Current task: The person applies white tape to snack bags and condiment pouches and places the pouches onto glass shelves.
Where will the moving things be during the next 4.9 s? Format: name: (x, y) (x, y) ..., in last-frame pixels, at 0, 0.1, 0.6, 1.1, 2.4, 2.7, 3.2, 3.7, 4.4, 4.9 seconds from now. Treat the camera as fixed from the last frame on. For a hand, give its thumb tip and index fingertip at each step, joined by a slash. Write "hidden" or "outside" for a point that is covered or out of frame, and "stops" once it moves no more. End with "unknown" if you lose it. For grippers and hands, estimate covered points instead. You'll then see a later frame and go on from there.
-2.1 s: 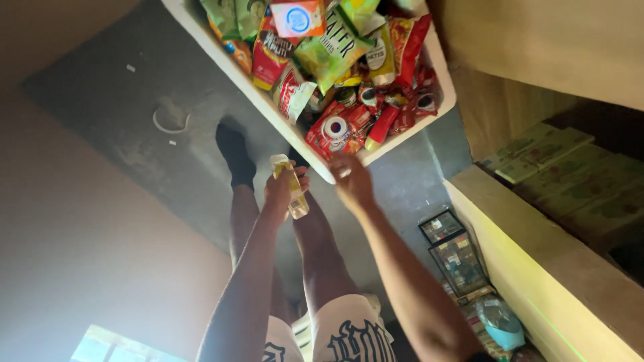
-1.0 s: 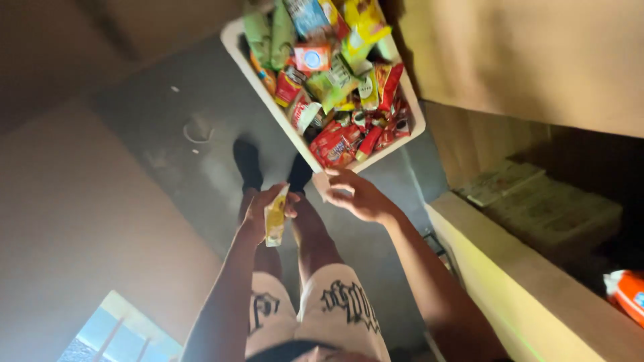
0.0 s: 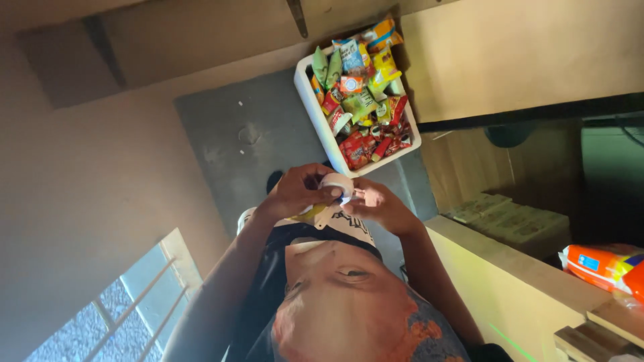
yellow Patis condiment pouch: (314, 212) (310, 213) (312, 214) (331, 215) (329, 224) (329, 223) (328, 221) (303, 234) (272, 248) (308, 249)
white tape roll: (337, 188) (335, 187) (338, 184) (351, 175) (351, 177) (351, 173) (347, 174) (344, 183) (329, 213) (368, 221)
left hand: (336, 194)/(336, 181) (334, 193)/(335, 180) (334, 192)/(336, 176) (354, 191)/(346, 168) (359, 200)/(360, 156) (357, 194)/(360, 157) (353, 188)/(353, 161) (328, 204)/(339, 171) (303, 224)/(329, 186) (355, 228)/(360, 203)
right hand: (346, 207)/(337, 186) (343, 203)/(337, 184) (344, 205)/(345, 175) (367, 173)/(361, 165) (386, 159)/(377, 159) (387, 156)/(379, 160) (392, 164)/(405, 139) (389, 181)/(347, 167) (358, 225)/(339, 214) (388, 225)/(371, 210)

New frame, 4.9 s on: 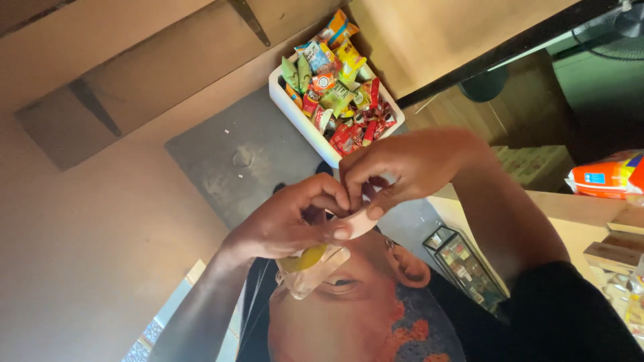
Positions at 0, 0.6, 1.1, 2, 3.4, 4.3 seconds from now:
yellow Patis condiment pouch: (308, 264) (320, 254) (322, 273) (327, 259) (330, 263) (315, 263)
white tape roll: (355, 223) (333, 203) (331, 202) (331, 190) (345, 196) (347, 182)
left hand: (345, 233)/(346, 207) (328, 218)/(326, 186) (336, 222)/(335, 178) (338, 218)/(329, 166) (354, 216)/(347, 160) (330, 193)/(323, 147)
right hand: (375, 222)/(357, 212) (345, 181)/(340, 168) (342, 175)/(339, 166) (342, 210)/(339, 182) (349, 207)/(355, 185) (359, 201)/(373, 169)

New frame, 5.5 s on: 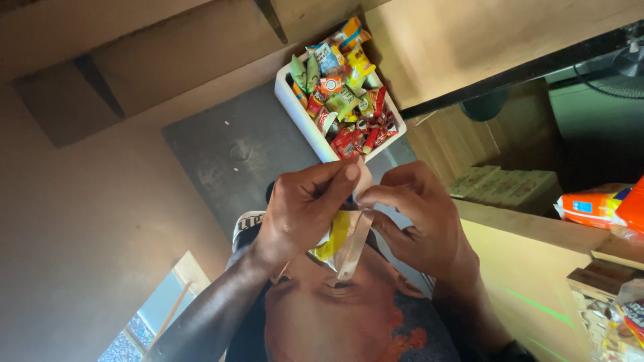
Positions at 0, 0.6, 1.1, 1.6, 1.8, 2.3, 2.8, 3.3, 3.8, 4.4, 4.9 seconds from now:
yellow Patis condiment pouch: (337, 240) (334, 243) (334, 246) (331, 247) (331, 250) (324, 251) (315, 269) (321, 214) (337, 182) (335, 191) (347, 189)
white tape roll: (359, 184) (359, 189) (361, 193) (360, 194) (359, 197) (358, 212) (358, 212) (334, 176) (341, 161) (334, 171) (353, 152)
left hand: (352, 173)/(361, 160) (352, 178)/(360, 187) (354, 178)/(354, 199) (353, 178)/(353, 203) (353, 184)/(356, 204) (356, 199)/(364, 203) (358, 233)/(358, 179) (336, 188)/(321, 171) (341, 171)/(333, 163) (340, 175)/(333, 171) (345, 165)/(347, 171)
right hand: (364, 214)/(365, 196) (364, 221)/(366, 205) (368, 223)/(372, 212) (365, 226)/(375, 213) (366, 237)/(369, 207) (368, 238)/(367, 227) (374, 212)/(380, 205) (367, 182)/(368, 182) (352, 214)/(351, 218) (353, 220)/(350, 225) (369, 184)/(367, 178)

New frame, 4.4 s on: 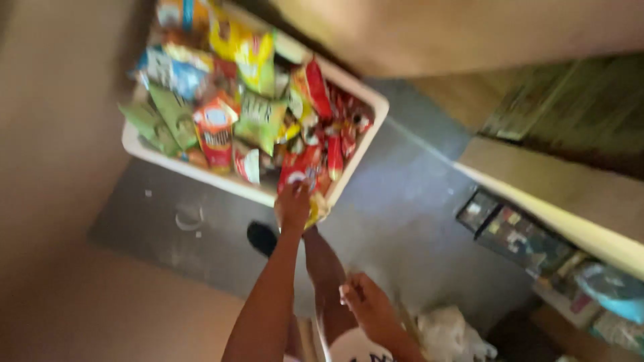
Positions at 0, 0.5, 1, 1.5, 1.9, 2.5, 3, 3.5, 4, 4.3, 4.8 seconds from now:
yellow Patis condiment pouch: (313, 210) (312, 255) outside outside outside outside outside outside outside outside outside
left hand: (309, 182)/(298, 178) (290, 220)/(301, 218) outside outside outside outside outside outside outside unknown
right hand: (348, 282)/(347, 287) (336, 275)/(331, 252) outside unknown

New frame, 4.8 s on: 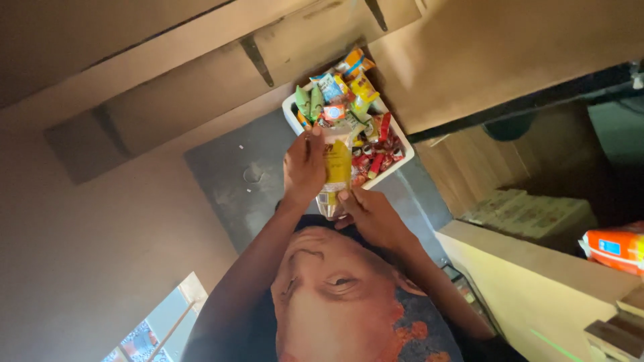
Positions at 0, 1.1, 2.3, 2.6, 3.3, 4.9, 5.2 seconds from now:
yellow Patis condiment pouch: (336, 169) (364, 143) outside outside hidden hidden hidden
left hand: (318, 129)/(322, 142) (349, 140)/(351, 146) outside unknown
right hand: (344, 192)/(337, 206) (361, 184)/(366, 155) (182, 52)/(177, 38) outside unknown

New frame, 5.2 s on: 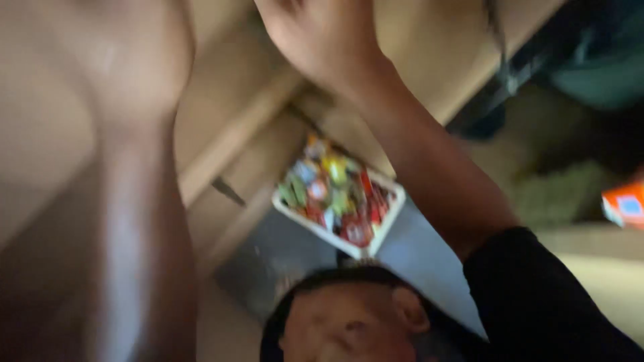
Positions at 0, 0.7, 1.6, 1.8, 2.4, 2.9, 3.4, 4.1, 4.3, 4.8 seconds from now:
white tape roll: hidden (377, 221) (376, 233) (381, 237) stops
left hand: (252, 58)/(242, 56) (350, 271)/(352, 275) (371, 254)/(371, 255) (374, 257)/(373, 258) (377, 251)/(373, 244) (376, 254)/(372, 251) (377, 250)/(377, 252) (379, 254)/(384, 256) stops

